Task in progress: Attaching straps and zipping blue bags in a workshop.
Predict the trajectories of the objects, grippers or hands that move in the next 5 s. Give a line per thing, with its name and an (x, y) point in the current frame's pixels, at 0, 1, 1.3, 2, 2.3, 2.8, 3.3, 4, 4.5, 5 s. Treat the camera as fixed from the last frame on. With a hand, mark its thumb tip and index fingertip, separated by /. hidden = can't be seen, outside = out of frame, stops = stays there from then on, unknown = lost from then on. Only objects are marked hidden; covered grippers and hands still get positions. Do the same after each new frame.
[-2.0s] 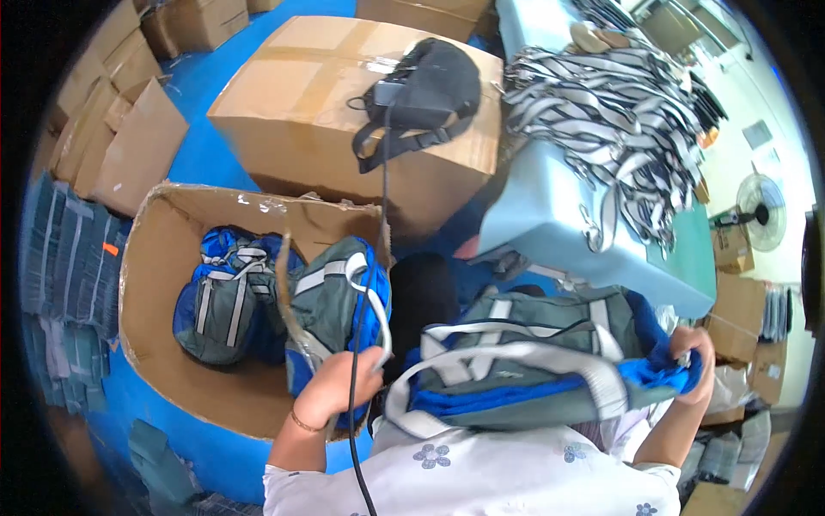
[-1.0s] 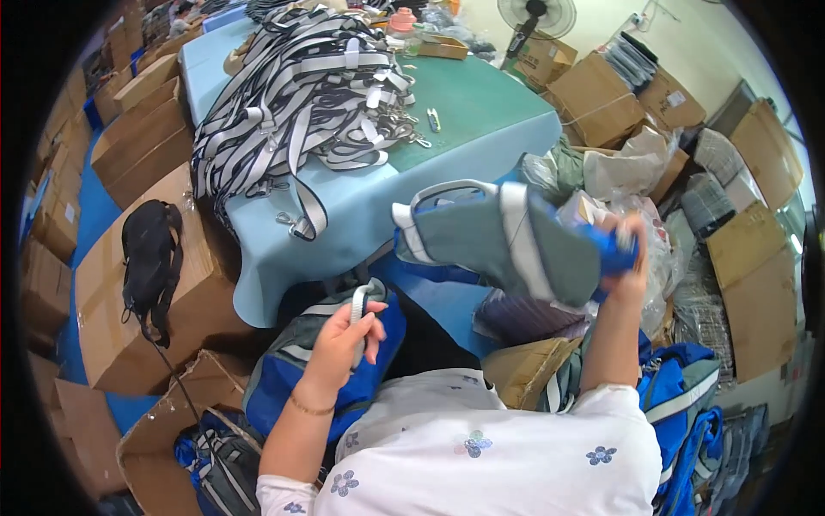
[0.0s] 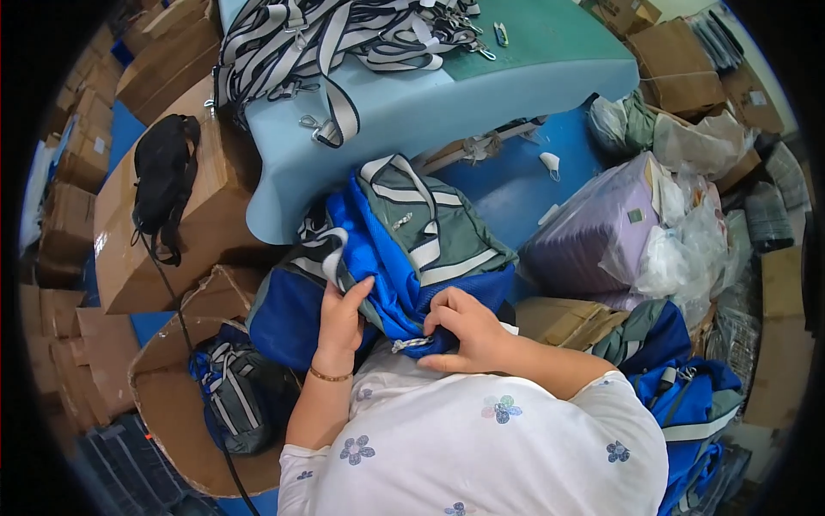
blue and grey duffel bag: (412, 258) (416, 246) (420, 249) (459, 263) (410, 251) (429, 247) (388, 230) (429, 241) (415, 230) (414, 233)
left hand: (370, 277)/(361, 255) (394, 292)/(390, 269) (415, 292)/(410, 255) (416, 300)/(404, 274) (328, 281)/(306, 250) (372, 297)/(362, 284) (273, 275)/(259, 259) (366, 311)/(348, 310) (369, 308)/(365, 308) (378, 298)/(371, 303)
right hand: (427, 358)/(434, 333) (421, 335)/(433, 325) (480, 280)/(479, 283) (536, 183)/(532, 193) (510, 164)/(504, 168) (403, 238)/(406, 234) (513, 196)/(516, 192) (421, 141)/(410, 125) outside outside

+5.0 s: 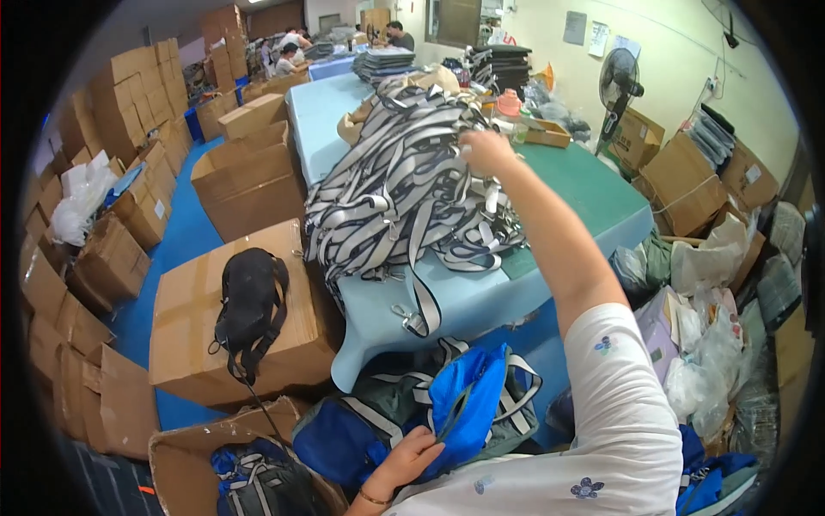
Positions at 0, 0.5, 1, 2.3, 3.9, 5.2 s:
blue and grey duffel bag: (474, 402) (466, 394) (467, 390) (469, 398) (490, 412) (482, 401)
grey and navy shoulder strap with metal clips: hidden hidden (432, 146) (500, 102) (414, 346) (445, 428)
left hand: (443, 450)/(435, 453) (436, 452)/(431, 453) (436, 446)/(430, 447) (441, 438)/(436, 439) (479, 475)/(477, 434) (460, 448)/(446, 427)
right hand: (460, 155)/(463, 143) (471, 142)/(475, 125) (479, 147)/(480, 135) (586, 73)/(574, 54) (720, 178)/(592, 119) (478, 436)/(469, 422)

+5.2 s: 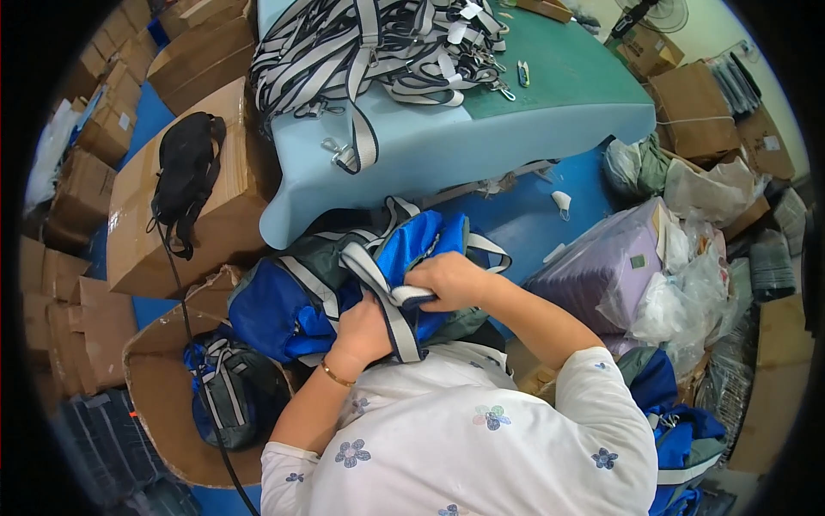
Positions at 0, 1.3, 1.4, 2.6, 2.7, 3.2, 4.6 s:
blue and grey duffel bag: (432, 264) (416, 261) (412, 261) (402, 262) (411, 268) (414, 277) (415, 275)
grey and navy shoulder strap with metal clips: (387, 294) (403, 326) (401, 328) (388, 325) (388, 327) (397, 328) (433, 295)
left hand: (404, 321)/(390, 294) (347, 313)/(340, 304) (348, 312)/(341, 303) (362, 307)/(354, 306) (360, 307)/(352, 307) (364, 304)/(359, 301) (384, 337)/(380, 312)
right hand: (424, 308)/(414, 288) (404, 295)/(387, 278) (409, 300)/(390, 286) (415, 281)/(412, 266) (435, 321)/(437, 309) (428, 360)/(434, 345) (448, 338)/(429, 335)

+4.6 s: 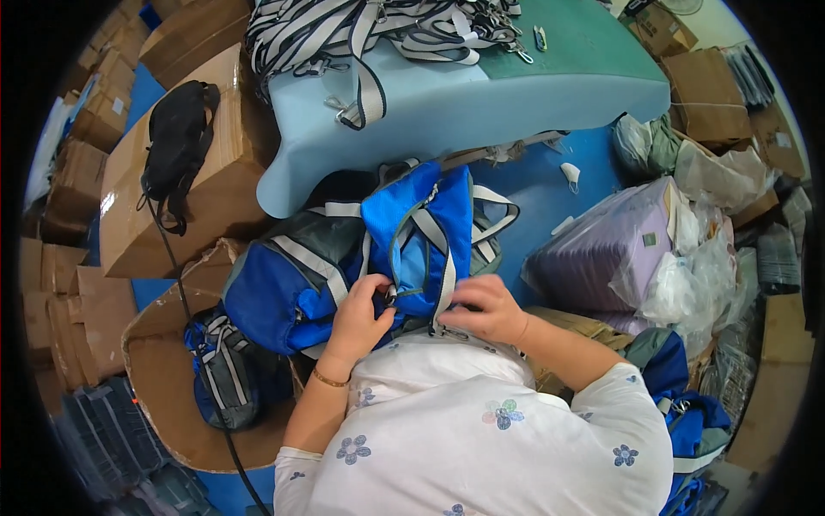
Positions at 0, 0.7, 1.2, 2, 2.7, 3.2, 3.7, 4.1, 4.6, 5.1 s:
blue and grey duffel bag: (425, 243) (422, 232) (421, 229) (421, 233) (420, 227) (424, 242) (417, 238) (412, 242) (415, 249) (459, 239)
grey and navy shoulder strap with metal clips: (445, 264) (435, 241) (434, 235) (431, 249) (429, 243) (452, 247) (414, 252) (420, 243) stops
left hand: (391, 309)/(387, 283) (386, 298)/(383, 288) (391, 297)/(372, 275) (370, 295)/(384, 278) (395, 304)/(392, 279) (392, 300)/(378, 295) (380, 283)/(373, 280) (375, 283)/(368, 287) (331, 300)/(336, 287) (410, 300)/(413, 257)
right hand: (460, 311)/(441, 308) (407, 292)/(412, 282) (402, 290)/(401, 274) (409, 305)/(407, 295) (415, 287)/(408, 271) (441, 222)/(445, 212) (399, 240)/(400, 229) (429, 203)/(427, 196) (456, 185)/(463, 180) (461, 267)/(473, 257)

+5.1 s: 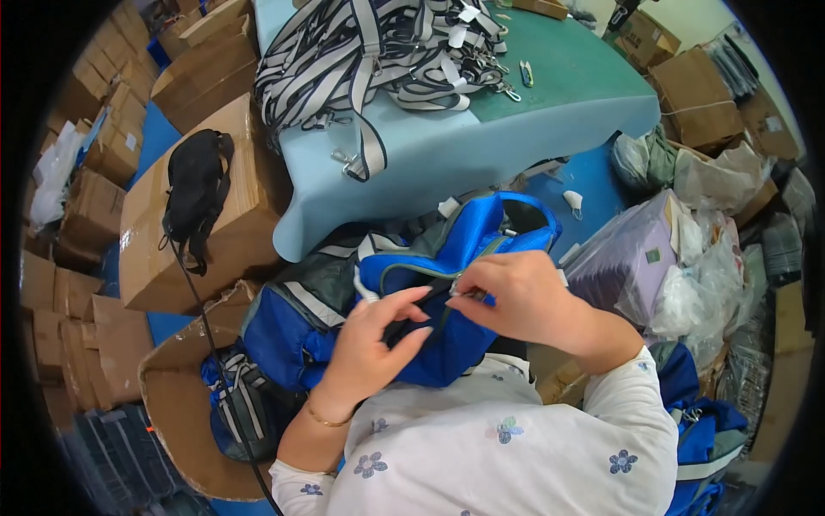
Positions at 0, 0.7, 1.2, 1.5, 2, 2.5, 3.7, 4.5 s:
blue and grey duffel bag: (458, 277) (445, 272) (453, 280) (445, 294) (470, 270) (477, 285) (458, 288) (554, 282)
blue and grey duffel bag: (299, 322) (299, 322) (299, 322) (299, 322) (299, 322) (299, 322) (299, 322) (330, 314)
left hand: (417, 334)/(417, 296) (421, 339)/(414, 311) (428, 327)/(420, 313) (420, 329)/(411, 313) (437, 330)/(436, 286) (443, 353)/(445, 345) (341, 305)/(335, 299) (331, 324)/(332, 318)
right hand: (461, 303)/(472, 292) (445, 311)/(445, 300) (430, 323)/(436, 320) (467, 279)/(468, 271) (451, 318)/(463, 309) (449, 369)/(459, 346) (559, 247)/(565, 241) (543, 239)/(541, 238)

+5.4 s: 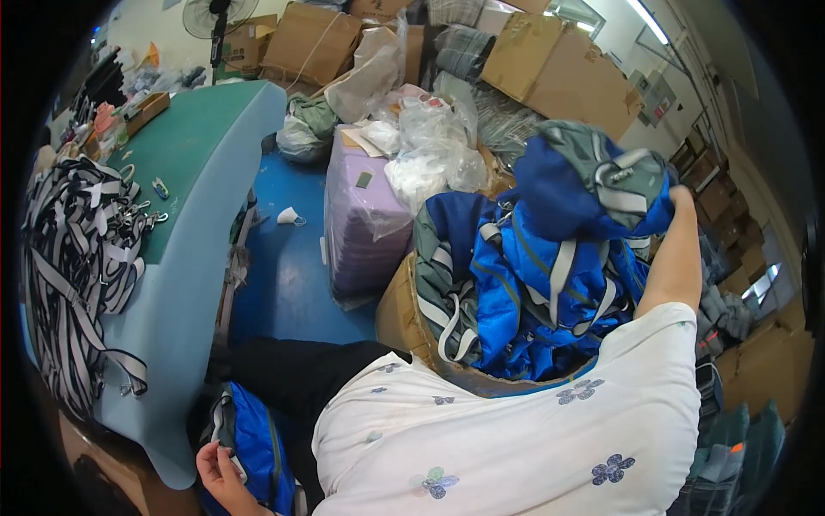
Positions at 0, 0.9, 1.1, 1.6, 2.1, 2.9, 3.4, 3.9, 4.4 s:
blue and grey duffel bag: (596, 183) (564, 192) (543, 198) stops
blue and grey duffel bag: (247, 445) (227, 497) (221, 510) (248, 429) (237, 433) (238, 453) (223, 432) (250, 423) (250, 431)
left hand: (217, 449)/(215, 442) (335, 455)/(324, 445) (327, 464)/(319, 461) (265, 483)/(238, 482) (244, 480)/(241, 471) (278, 487)/(266, 481) (286, 446)/(264, 452) (317, 485)/(309, 494) (315, 450)/(314, 453)

